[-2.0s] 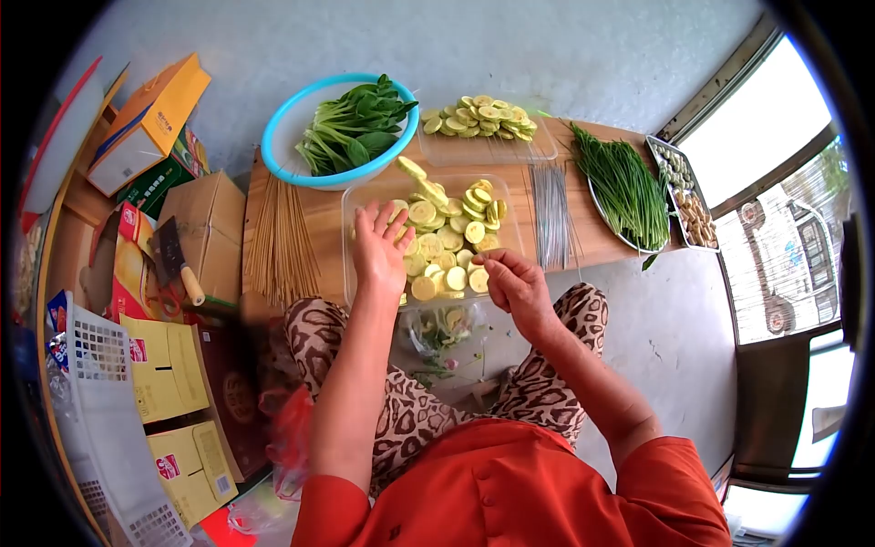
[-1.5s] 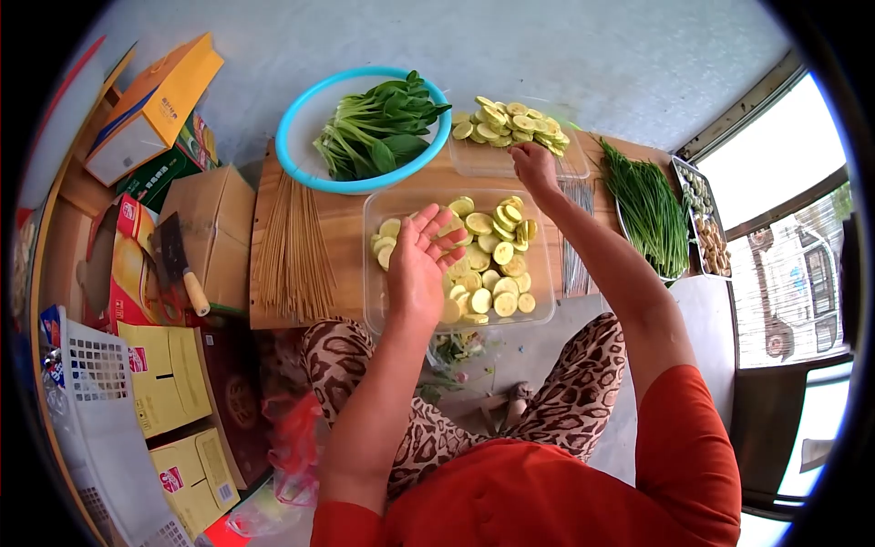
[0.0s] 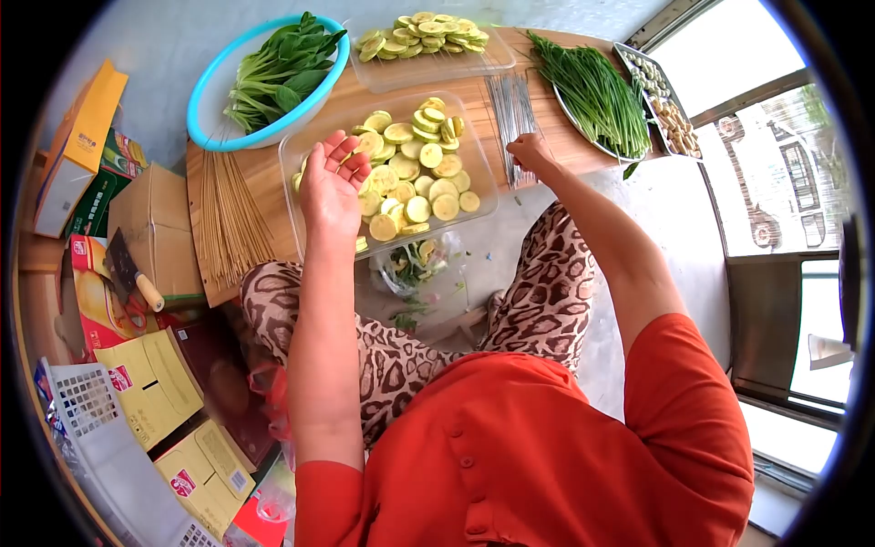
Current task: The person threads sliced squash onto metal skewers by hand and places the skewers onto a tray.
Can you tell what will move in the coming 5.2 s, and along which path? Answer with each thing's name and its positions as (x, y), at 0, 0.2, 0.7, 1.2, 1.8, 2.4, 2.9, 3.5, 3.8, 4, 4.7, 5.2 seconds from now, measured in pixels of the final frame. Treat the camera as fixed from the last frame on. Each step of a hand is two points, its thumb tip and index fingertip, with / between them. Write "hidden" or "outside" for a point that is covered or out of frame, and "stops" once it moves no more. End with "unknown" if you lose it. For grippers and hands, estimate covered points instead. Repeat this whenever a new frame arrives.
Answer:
thin metal skewer: (510, 139) (514, 165) (447, 253) (452, 151) (442, 143) (405, 169) (394, 187) (392, 178) stops
round squash slice: hidden hidden hidden hidden (343, 149) (315, 135) (318, 133) (323, 123) (323, 123) (323, 123) (324, 124) (337, 123)
left hand: (319, 144)/(340, 136) (331, 144)/(353, 137) (397, 168)/(408, 172) (370, 165)/(374, 159) (347, 158)/(350, 131) (293, 123)/(325, 112) (292, 125)/(330, 111) (298, 115)/(338, 101) (297, 114)/(337, 100) (297, 115)/(337, 101) (298, 114)/(339, 100) (309, 112)/(352, 103)
right hand: (507, 147)/(512, 155) (516, 166)/(517, 177) (472, 285)/(475, 285) (453, 148)/(445, 156) (441, 134)/(434, 145) (420, 164)/(405, 173) (410, 187)/(397, 194) (410, 176)/(394, 183) stops

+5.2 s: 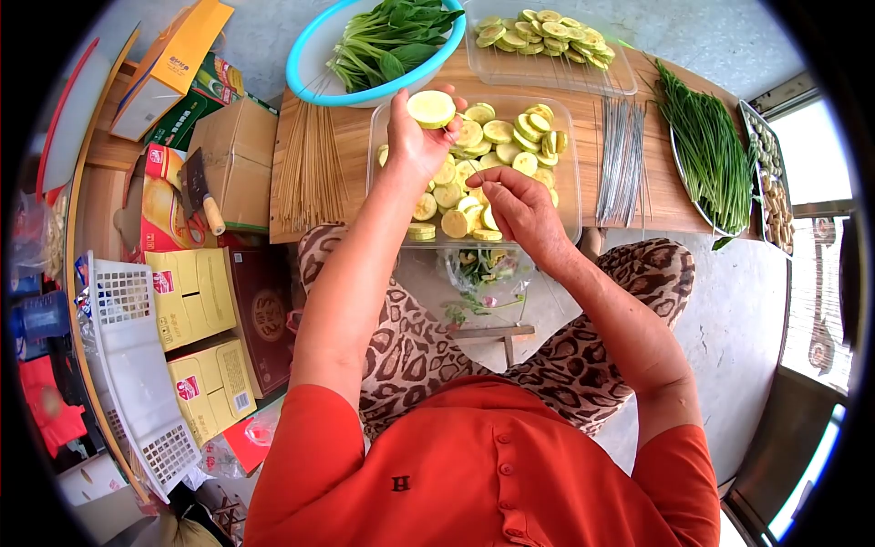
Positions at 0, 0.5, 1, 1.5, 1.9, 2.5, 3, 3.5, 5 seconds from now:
thin metal skewer: (473, 182) (474, 172) (466, 173) (485, 165) (499, 161) (550, 154) (503, 170) (482, 179) (479, 177)
round squash slice: (431, 108) (444, 114) (420, 102) (456, 117) (472, 113) (538, 107) (488, 136) (464, 149) (464, 149)
round squash slice: hidden hidden hidden hidden hidden (471, 138) (425, 102) stops
left hand: (404, 90)/(450, 91) (415, 95)/(462, 96) (392, 87)/(438, 82) (430, 96)/(476, 99) (417, 87)/(468, 89) (476, 152)/(471, 124) (407, 91)/(441, 87) stops
right hand: (489, 186)/(473, 188) (486, 176)/(469, 179) (480, 176)/(462, 178) (482, 161)/(465, 164) (493, 146)/(478, 151) (550, 139)/(534, 141) (512, 170)/(496, 177) (489, 181)/(477, 189) (488, 181)/(475, 188)

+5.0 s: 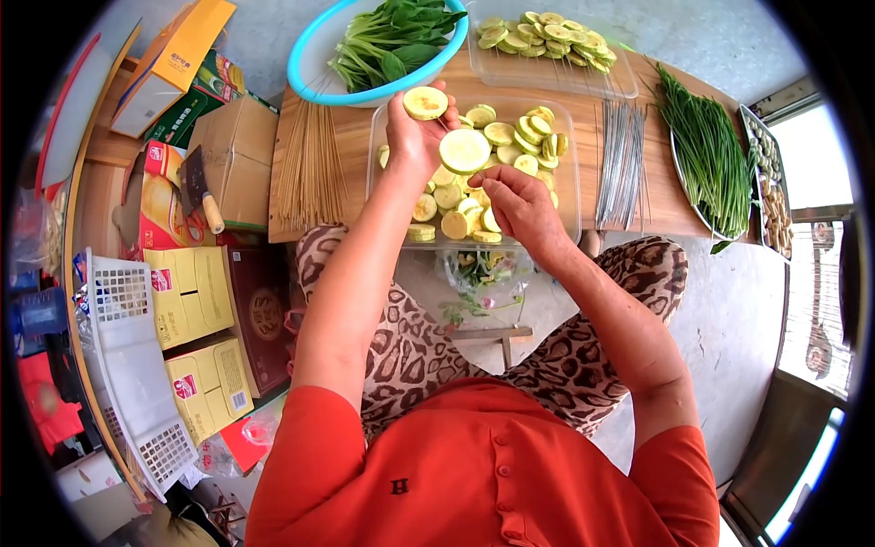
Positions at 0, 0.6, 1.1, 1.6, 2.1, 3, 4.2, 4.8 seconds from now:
thin metal skewer: (480, 179) (482, 175) (474, 180) (477, 179) (476, 178) (474, 176) (530, 83) (518, 52)
round squash slice: (465, 150) (467, 143) (449, 135) (460, 146) (461, 147) (457, 147) (496, 35) (505, 25)
round squash slice: (425, 103) (444, 106) (423, 102) (436, 110) (436, 107) (430, 108) (475, 14) (495, 13)
left hand: (404, 94)/(445, 87) (418, 92)/(460, 89) (398, 94)/(441, 82) (409, 99)/(451, 92) (414, 97)/(453, 91) (409, 100)/(445, 92) (366, 82)/(402, 77) (366, 74)/(411, 70)
right hand: (488, 183)/(476, 190) (489, 179)/(476, 185) (480, 185)/(470, 191) (482, 181)/(468, 188) (480, 177)/(465, 187) (480, 179)/(461, 182) (539, 95)/(526, 102) (517, 52)/(516, 64)

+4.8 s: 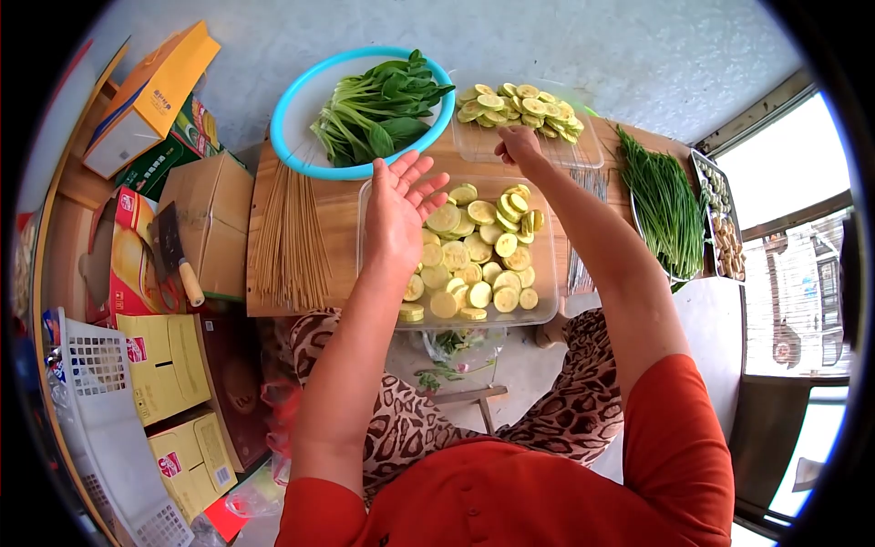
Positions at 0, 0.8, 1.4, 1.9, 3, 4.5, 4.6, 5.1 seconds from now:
thin metal skewer: hidden hidden (585, 229) (600, 240) (542, 241) (559, 244) (555, 248) (491, 279)
round squash slice: hidden hidden hidden hidden hidden (489, 255) (480, 246) (407, 199)
left hand: (378, 160)/(417, 156) (411, 172)/(441, 174) (415, 173)/(442, 176) (420, 174)/(446, 177) (467, 210)/(467, 208) (491, 257)/(485, 244) (483, 242)/(474, 238) (386, 179)/(419, 181)
right hand: (500, 131)/(498, 142) (577, 239)/(586, 239) (578, 237)/(580, 243) (590, 230)/(590, 236) (542, 218)/(531, 223) (561, 211)/(547, 214) (552, 219)/(539, 224) (506, 280)/(490, 286)

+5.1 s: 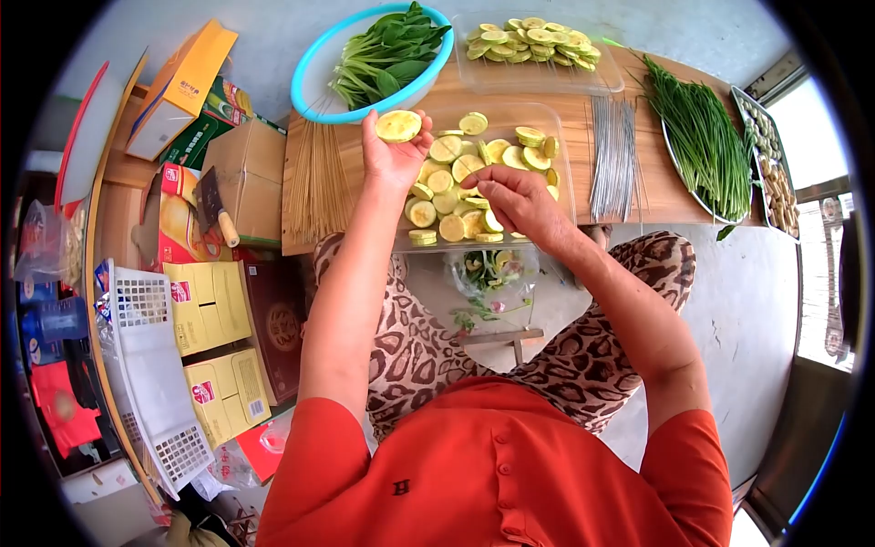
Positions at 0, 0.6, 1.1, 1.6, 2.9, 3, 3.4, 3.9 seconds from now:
thin metal skewer: (469, 185) (453, 192) (454, 193) (451, 194) (444, 187) (443, 185) (441, 178) (463, 164)
round squash slice: (398, 126) (394, 120) (396, 121) hidden (396, 118) (398, 118) (406, 119) (440, 128)
right hand: (483, 184)/(470, 193) (471, 194)/(455, 201) (472, 194)/(455, 201) (469, 195)/(453, 201) (458, 189)/(442, 197) (455, 188)/(440, 197) (449, 176)/(432, 187) (456, 154)/(450, 170)

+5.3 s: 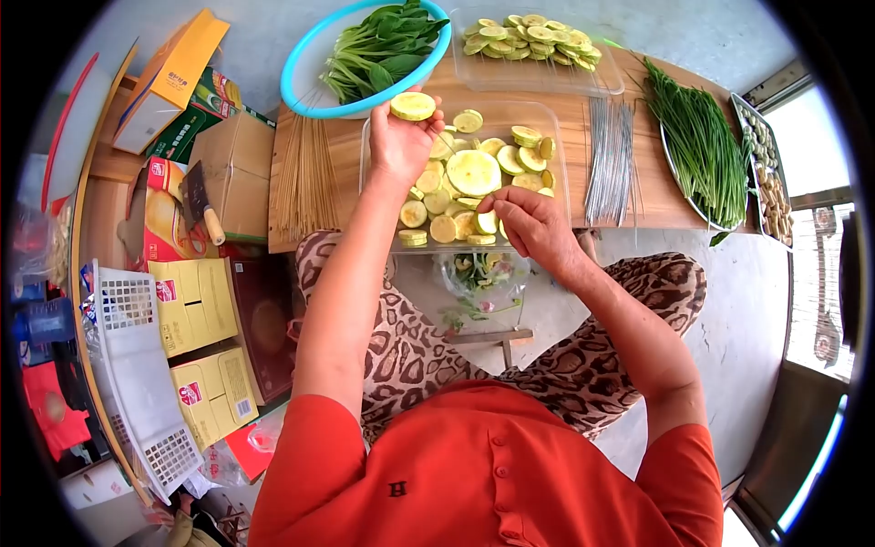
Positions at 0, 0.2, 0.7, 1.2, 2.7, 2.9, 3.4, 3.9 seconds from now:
thin metal skewer: (491, 205) (487, 203) (473, 193) (469, 193) (448, 176) (447, 177) (451, 173) (439, 174)
round squash slice: (473, 172) (471, 168) (456, 161) (454, 160) (431, 144) (431, 146) (435, 144) (418, 141)
round squash slice: (413, 105) (416, 105) (408, 105) (404, 105) (402, 108) (403, 110) (404, 109) (387, 109)
left hand: (391, 98)/(422, 91) (394, 97)/(427, 90) (390, 96)/(419, 88) (384, 99)/(417, 87) (381, 97)/(415, 85) (385, 101)/(415, 88) (387, 104)/(413, 90) (359, 105)/(395, 86)
right hand: (500, 202)/(484, 214) (496, 200)/(480, 211) (483, 193)/(468, 206) (479, 193)/(464, 204) (450, 175)/(439, 183) stops

